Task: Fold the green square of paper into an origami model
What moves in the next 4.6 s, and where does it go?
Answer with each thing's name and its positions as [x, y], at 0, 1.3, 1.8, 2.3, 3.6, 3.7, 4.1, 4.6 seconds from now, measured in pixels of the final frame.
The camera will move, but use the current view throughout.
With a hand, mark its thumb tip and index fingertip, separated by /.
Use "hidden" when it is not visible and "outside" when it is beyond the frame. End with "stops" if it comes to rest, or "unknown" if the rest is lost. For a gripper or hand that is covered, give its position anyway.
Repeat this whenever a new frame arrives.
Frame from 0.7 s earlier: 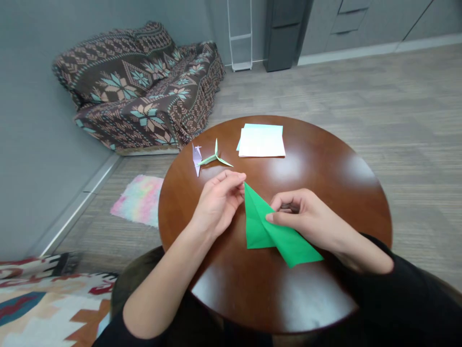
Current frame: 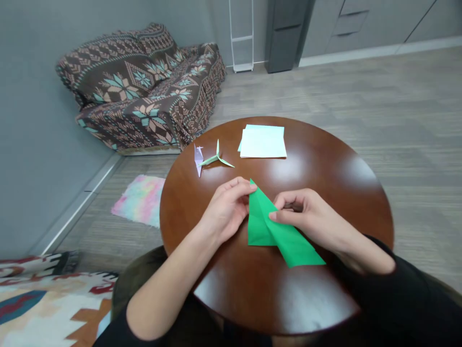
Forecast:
green origami paper: [276, 228] [273, 193] [262, 199] [255, 183] [257, 185] [258, 185] [253, 189] [264, 179]
left hand: [262, 187]/[249, 193] [252, 175]/[248, 165] [261, 181]/[259, 182] [240, 166]/[243, 161] [251, 174]/[241, 169] [252, 174]/[244, 171] [245, 169]/[241, 173] [263, 186]/[249, 154]
right hand: [267, 222]/[279, 224] [287, 192]/[275, 190] [276, 203]/[271, 193] [281, 186]/[284, 164] [286, 194]/[277, 183] [289, 196]/[278, 189] [287, 198]/[274, 198] [288, 182]/[287, 179]

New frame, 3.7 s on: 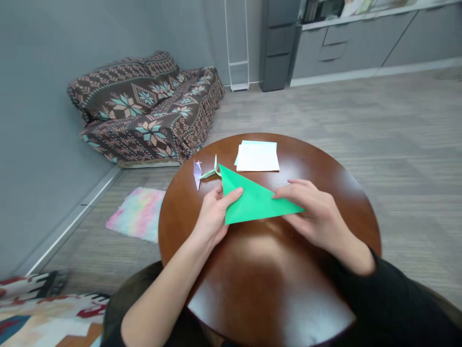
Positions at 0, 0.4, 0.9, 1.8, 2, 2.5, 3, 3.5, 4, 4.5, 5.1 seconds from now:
green origami paper: [253, 199] [248, 202] [258, 193] [257, 201] [258, 202] [275, 245] [264, 238] [242, 231] [255, 230] [256, 231] [246, 232]
left hand: [246, 188]/[240, 185] [241, 184]/[237, 187] [255, 200]/[244, 170] [249, 195]/[229, 212] [252, 197]/[230, 208] [265, 216]/[267, 213] [270, 232]/[262, 228] [249, 225]/[241, 228] [262, 222]/[256, 215] [260, 223]/[258, 221] [250, 223]/[248, 221]
right hand: [281, 208]/[271, 202] [279, 210]/[267, 211] [279, 195]/[280, 192] [277, 199]/[292, 207] [278, 196]/[294, 201] [285, 218]/[287, 196] [272, 221]/[282, 218] [272, 219]/[278, 208] [268, 215]/[270, 216] [268, 215]/[274, 221] [278, 195]/[280, 207]

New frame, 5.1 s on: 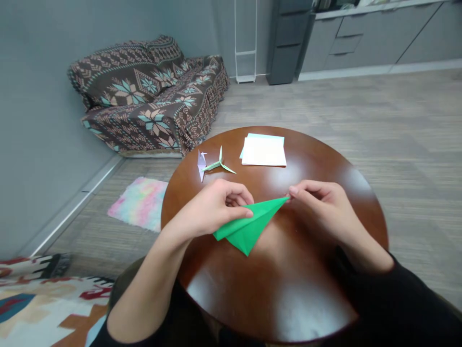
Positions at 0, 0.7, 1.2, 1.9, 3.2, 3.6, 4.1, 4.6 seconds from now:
green origami paper: [250, 225] [260, 224] [262, 228] [263, 231] [268, 218] [270, 219] [290, 239] [282, 246]
left hand: [256, 216]/[254, 214] [265, 219]/[264, 217] [272, 218]/[269, 222] [272, 220]/[269, 223] [271, 208]/[273, 203] [272, 207]/[274, 197] [297, 229]/[283, 221] [292, 206]/[280, 209]
right hand: [287, 189]/[287, 202] [272, 208]/[270, 213] [272, 211]/[272, 219] [272, 212]/[272, 218] [278, 201]/[277, 201] [280, 201]/[278, 200] [283, 202]/[287, 208] [271, 224]/[279, 224]

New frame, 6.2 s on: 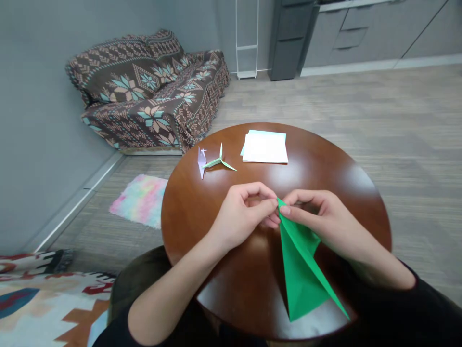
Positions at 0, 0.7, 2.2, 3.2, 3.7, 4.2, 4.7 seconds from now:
green origami paper: [302, 262] [304, 258] [295, 249] [291, 252] [287, 247] stops
left hand: [292, 203]/[279, 205] [294, 205]/[277, 205] [292, 202]/[280, 208] [284, 196]/[276, 201] [289, 204]/[279, 206] stops

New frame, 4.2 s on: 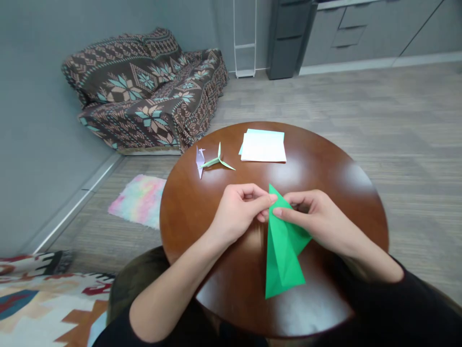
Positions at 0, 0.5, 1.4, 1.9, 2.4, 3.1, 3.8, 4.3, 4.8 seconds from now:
green origami paper: [284, 244] [284, 243] [281, 242] [280, 240] [280, 253] [280, 246] [284, 254] [282, 250] [278, 243]
left hand: [286, 199]/[274, 206] [287, 199]/[275, 205] [282, 192]/[272, 200] [287, 201]/[275, 206] [268, 184]/[263, 191] [285, 200]/[273, 205] [278, 192]/[267, 200] [285, 199]/[273, 204] [281, 193]/[273, 199]
right hand: [270, 213]/[272, 222] [270, 212]/[278, 223] [267, 213]/[277, 220] [268, 214]/[276, 220] [266, 224]/[282, 231] [269, 210]/[277, 218] [267, 212]/[277, 222] [271, 211]/[276, 214] [272, 210]/[279, 217]

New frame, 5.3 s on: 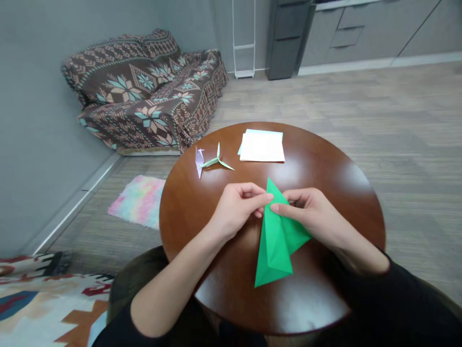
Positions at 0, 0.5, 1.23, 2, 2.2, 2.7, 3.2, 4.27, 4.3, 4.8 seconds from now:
green origami paper: [277, 235] [277, 238] [280, 240] [273, 227] [273, 226] [274, 227] [271, 227] [274, 240] [274, 237] [273, 232]
left hand: [280, 198]/[272, 203] [280, 200]/[272, 203] [283, 199]/[272, 203] [282, 199]/[272, 201] [279, 195]/[269, 201] [281, 198]/[270, 201] [280, 197]/[271, 203] [258, 178]/[253, 185] [257, 177]/[253, 184] [280, 199]/[270, 199]
right hand: [268, 208]/[268, 214] [268, 212]/[265, 213] [270, 209]/[276, 214] [274, 212]/[276, 216] [274, 210]/[277, 216] [274, 213]/[280, 219] [273, 214]/[275, 218] [269, 219]/[279, 225] [269, 218]/[279, 224] [270, 211]/[275, 218]

